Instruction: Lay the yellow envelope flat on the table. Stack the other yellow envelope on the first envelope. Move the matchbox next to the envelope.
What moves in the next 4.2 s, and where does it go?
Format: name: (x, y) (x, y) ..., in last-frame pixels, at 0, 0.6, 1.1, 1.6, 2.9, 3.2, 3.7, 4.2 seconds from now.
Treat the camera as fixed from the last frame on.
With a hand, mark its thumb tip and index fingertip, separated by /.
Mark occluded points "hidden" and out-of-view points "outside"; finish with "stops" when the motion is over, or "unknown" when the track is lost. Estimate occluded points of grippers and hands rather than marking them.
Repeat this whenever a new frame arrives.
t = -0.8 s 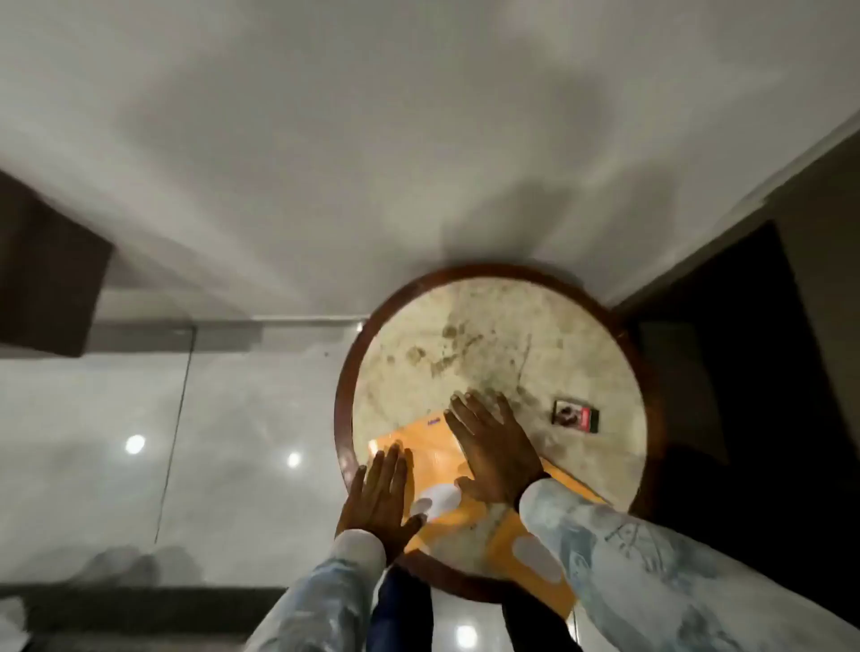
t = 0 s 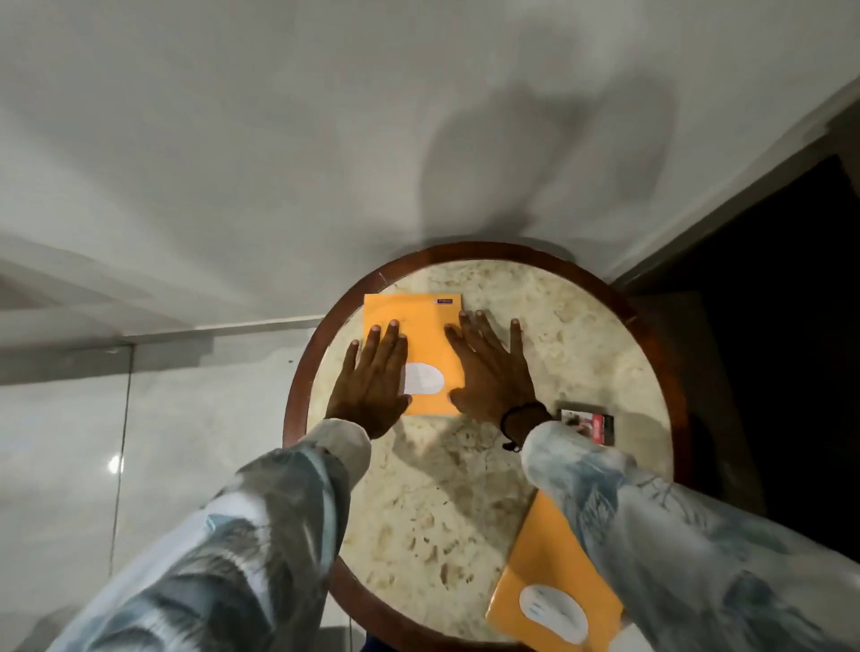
yellow envelope with white label: (414, 354) (393, 336) (393, 336) hidden hidden hidden hidden hidden
yellow envelope with white label: (562, 578) (583, 578) (462, 395) (413, 345) (429, 329) (427, 325) (432, 320) (434, 320)
red and black matchbox: (586, 426) (586, 426) (586, 426) (586, 426) (586, 426) (586, 426) (580, 414) (575, 401)
left hand: (409, 392)/(400, 333) (561, 579)/(523, 551) (432, 380)/(424, 395) (390, 350)/(367, 330) (428, 385)/(395, 319) (420, 391)/(395, 318) (444, 351)/(421, 299) (458, 348)/(437, 302)
right hand: (451, 391)/(452, 325) (592, 588)/(642, 576) (477, 405)/(502, 387) (433, 337)/(452, 335) (454, 390)/(467, 315) (463, 380)/(464, 314) (521, 398)/(542, 347) (553, 410)/(576, 399)

